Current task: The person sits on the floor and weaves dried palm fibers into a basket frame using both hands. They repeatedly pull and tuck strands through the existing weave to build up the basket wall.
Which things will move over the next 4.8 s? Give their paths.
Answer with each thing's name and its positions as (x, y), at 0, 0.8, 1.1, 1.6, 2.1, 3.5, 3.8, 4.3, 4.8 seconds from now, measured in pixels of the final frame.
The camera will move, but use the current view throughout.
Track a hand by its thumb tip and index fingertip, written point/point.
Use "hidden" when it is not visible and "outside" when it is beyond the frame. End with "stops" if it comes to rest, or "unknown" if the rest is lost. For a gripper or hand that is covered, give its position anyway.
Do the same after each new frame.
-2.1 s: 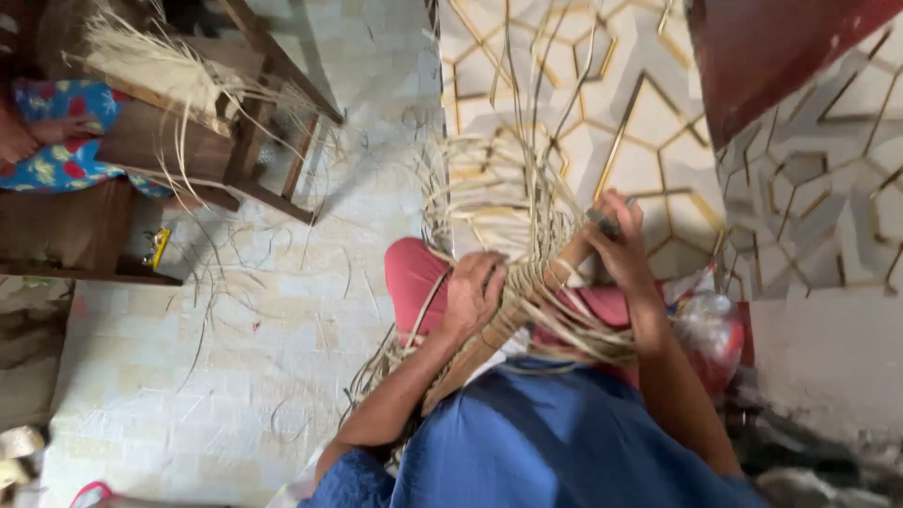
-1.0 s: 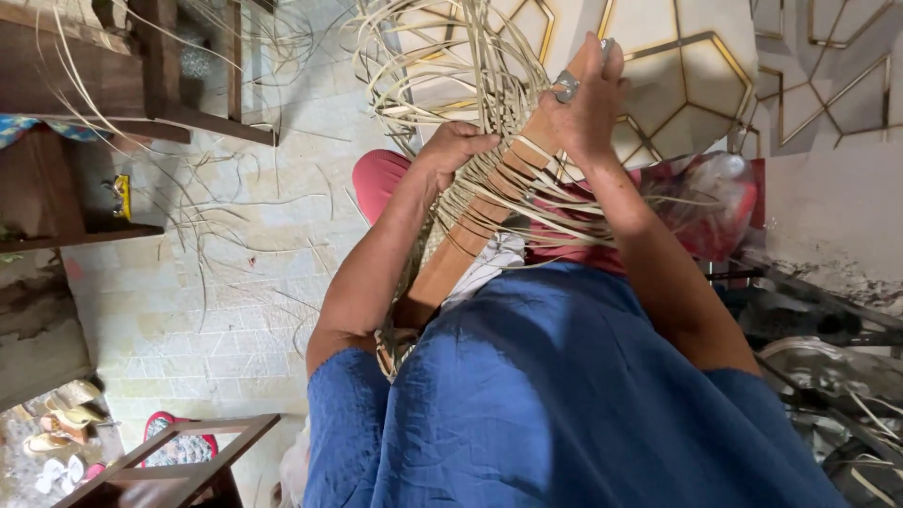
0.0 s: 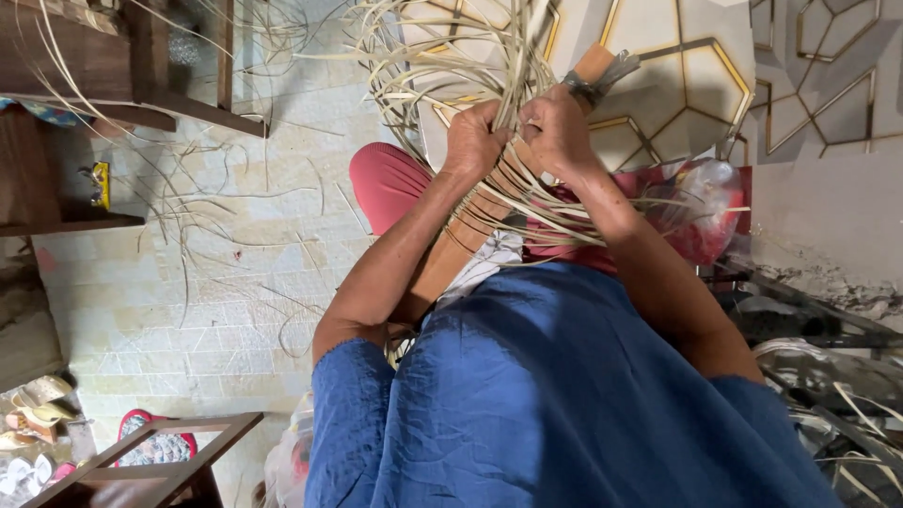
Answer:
left hand: (509, 133)/(512, 126) (525, 115)/(529, 108) (286, 116)/(279, 91) (498, 132)/(474, 128) (479, 143)/(482, 145) (485, 138)/(483, 141) (488, 137)/(489, 140) (486, 142)/(485, 142) (479, 137)/(476, 147)
right hand: (531, 129)/(522, 122) (522, 135)/(526, 123) (521, 134)/(519, 136) (500, 95)/(504, 97) (502, 90)/(503, 90) (492, 134)/(494, 134) (503, 157)/(507, 165) (506, 116)/(495, 115) (493, 119)/(501, 126)

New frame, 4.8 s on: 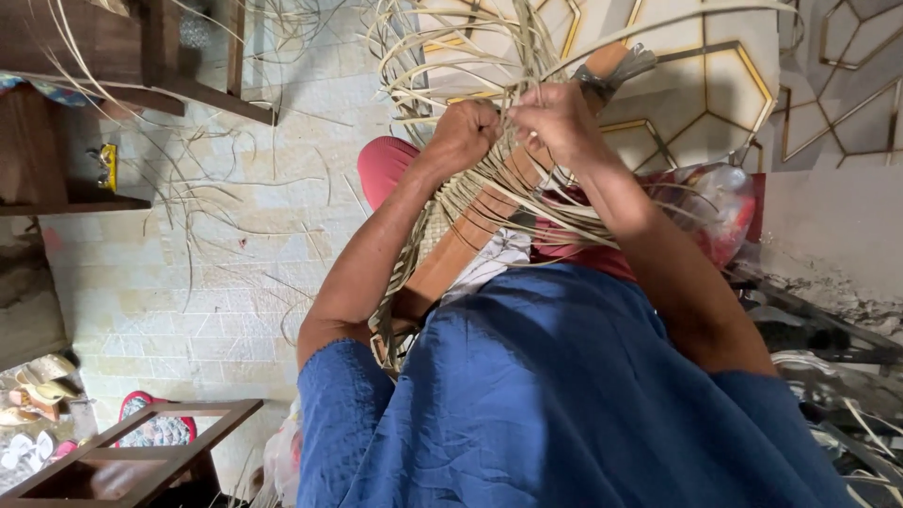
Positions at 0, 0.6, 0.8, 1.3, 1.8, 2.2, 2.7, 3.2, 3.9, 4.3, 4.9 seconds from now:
left hand: (489, 134)/(485, 145) (499, 135)/(491, 140) (502, 131)/(494, 139) (507, 134)/(497, 136) (502, 131)/(488, 138) (507, 132)/(498, 141) (513, 131)/(507, 134) (506, 134)/(490, 132) (521, 124)/(509, 135) (515, 128)/(509, 132) (521, 131)/(516, 130)
right hand: (504, 117)/(512, 125) (502, 131)/(511, 130) (503, 165)/(524, 160) (514, 139)/(526, 137) (521, 109)/(521, 108) (513, 140)/(521, 144) (532, 149)/(531, 159) (537, 102)/(529, 93) (536, 118)/(556, 126) (553, 153)/(569, 159) (539, 134)/(550, 130)

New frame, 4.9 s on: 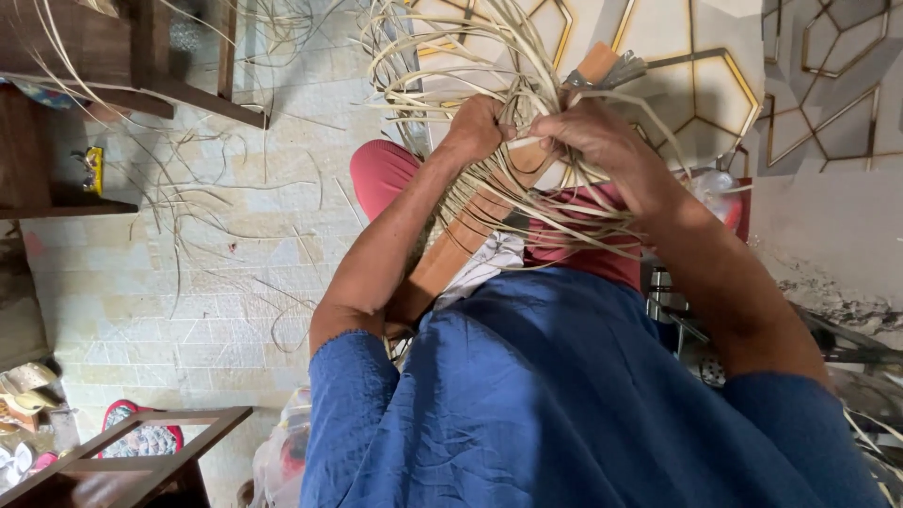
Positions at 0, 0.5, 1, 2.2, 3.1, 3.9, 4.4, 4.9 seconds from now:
left hand: (514, 135)/(509, 134) (509, 136)/(509, 134) (511, 136)/(513, 124) (516, 130)/(513, 130) (517, 134)/(517, 124) outside (514, 129)/(495, 135) (518, 122)/(507, 120)
right hand: (532, 137)/(542, 133) (529, 79)/(529, 82) (524, 107)/(531, 105) (538, 125)/(543, 124) (557, 189)/(571, 157) (546, 201)/(560, 207) (548, 137)/(552, 144) (524, 142)/(521, 124)

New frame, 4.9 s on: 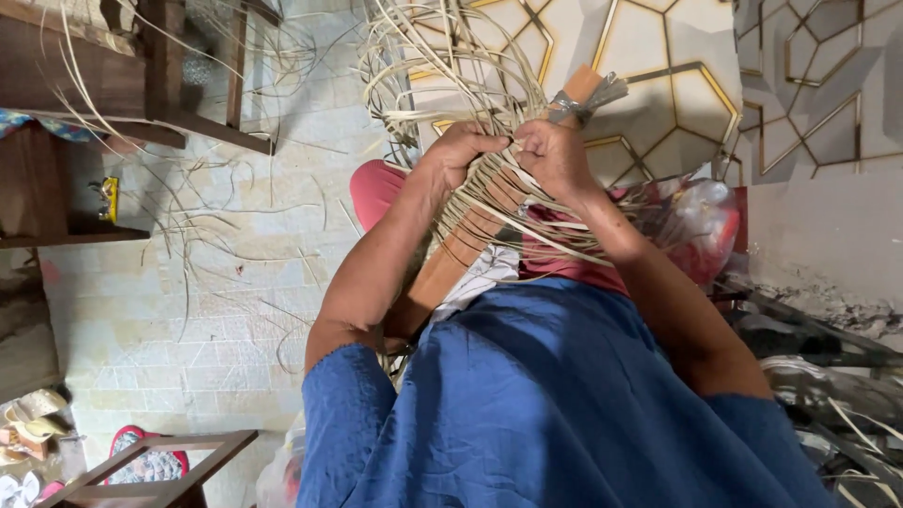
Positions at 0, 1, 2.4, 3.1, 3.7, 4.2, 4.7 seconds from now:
left hand: (510, 137)/(500, 137) (505, 122)/(484, 129) (498, 130)/(504, 144) (471, 155)/(487, 154) (473, 149)/(486, 157) (488, 149)/(488, 152) (489, 151)/(478, 159)
right hand: (516, 156)/(512, 139) (523, 140)/(523, 144) (544, 121)/(537, 121) (532, 125)/(527, 124) (501, 132)/(503, 133) (496, 154)/(498, 150) (516, 110)/(495, 106)

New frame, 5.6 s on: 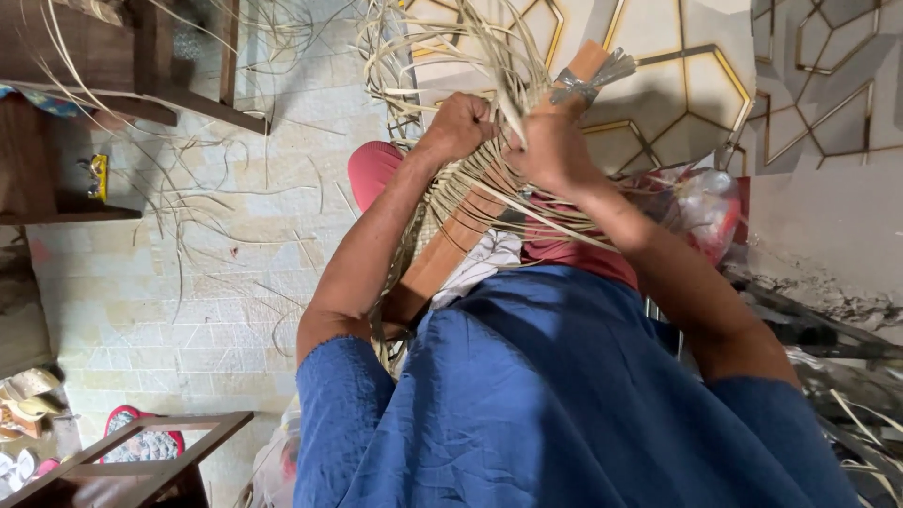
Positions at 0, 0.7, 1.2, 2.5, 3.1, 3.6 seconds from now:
left hand: (498, 131)/(481, 134) (499, 134)/(483, 134) (483, 130)/(481, 139) (505, 125)/(479, 132) (506, 123)/(491, 134) (513, 123)/(506, 133)
right hand: (510, 147)/(522, 152) (523, 115)/(516, 118) (505, 113)/(509, 110) (530, 121)/(524, 122) (515, 113)/(519, 114) (542, 107)/(551, 110)

